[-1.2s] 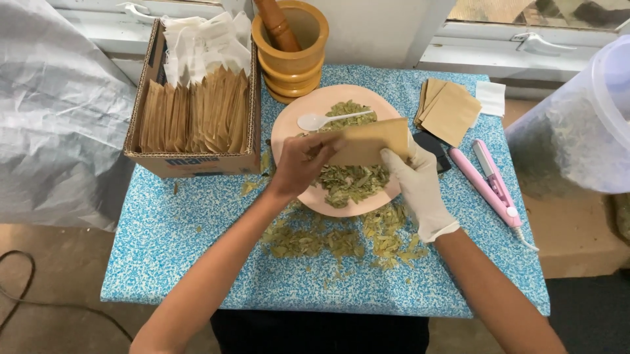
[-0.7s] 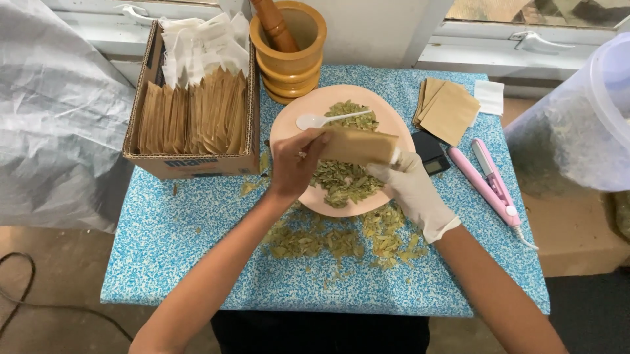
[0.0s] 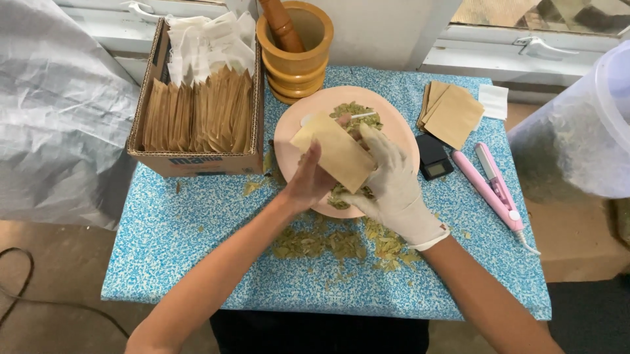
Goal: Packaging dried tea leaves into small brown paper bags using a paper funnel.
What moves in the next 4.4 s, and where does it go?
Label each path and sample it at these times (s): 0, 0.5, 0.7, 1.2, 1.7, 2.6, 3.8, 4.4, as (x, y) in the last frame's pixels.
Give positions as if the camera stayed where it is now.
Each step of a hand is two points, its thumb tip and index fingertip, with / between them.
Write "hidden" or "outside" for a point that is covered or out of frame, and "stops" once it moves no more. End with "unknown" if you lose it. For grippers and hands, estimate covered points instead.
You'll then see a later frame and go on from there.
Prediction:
small brown paper bag: (335, 151) (329, 151) (331, 153) (331, 154) (328, 155) (324, 147) (323, 136) (319, 142)
left hand: (308, 134)/(348, 108) (341, 140)/(359, 137) (343, 144)/(359, 142) (349, 147)/(362, 154) (337, 138)/(357, 140) (327, 132)/(359, 135) (312, 123)/(354, 121) (304, 123)/(345, 117)
right hand: (332, 197)/(365, 134) (318, 224)/(348, 141) (319, 219)/(356, 145) (326, 215)/(355, 150) (319, 214)/(346, 147) (323, 204)/(345, 158) (355, 166)/(366, 160) (350, 168)/(363, 161)

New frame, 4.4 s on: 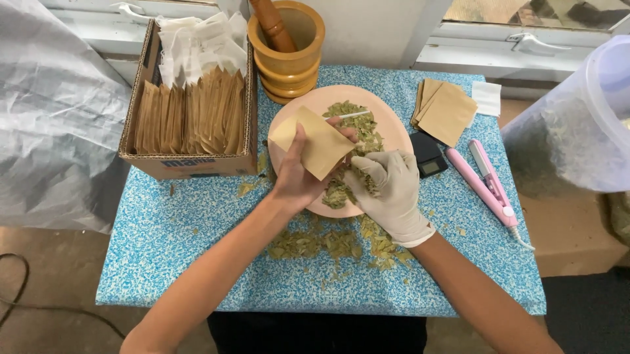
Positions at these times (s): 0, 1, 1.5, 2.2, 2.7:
small brown paper bag: (312, 143) (312, 144) (338, 145) (357, 163) (358, 162)
left hand: (296, 123)/(338, 117) (301, 125)/(340, 120) (338, 143)/(337, 106) (356, 165)/(358, 159) (355, 161)/(355, 157)
right hand: (343, 168)/(356, 161) (351, 169)/(363, 164) (377, 152)/(365, 157) (370, 154)/(367, 156) (370, 152)/(368, 155)

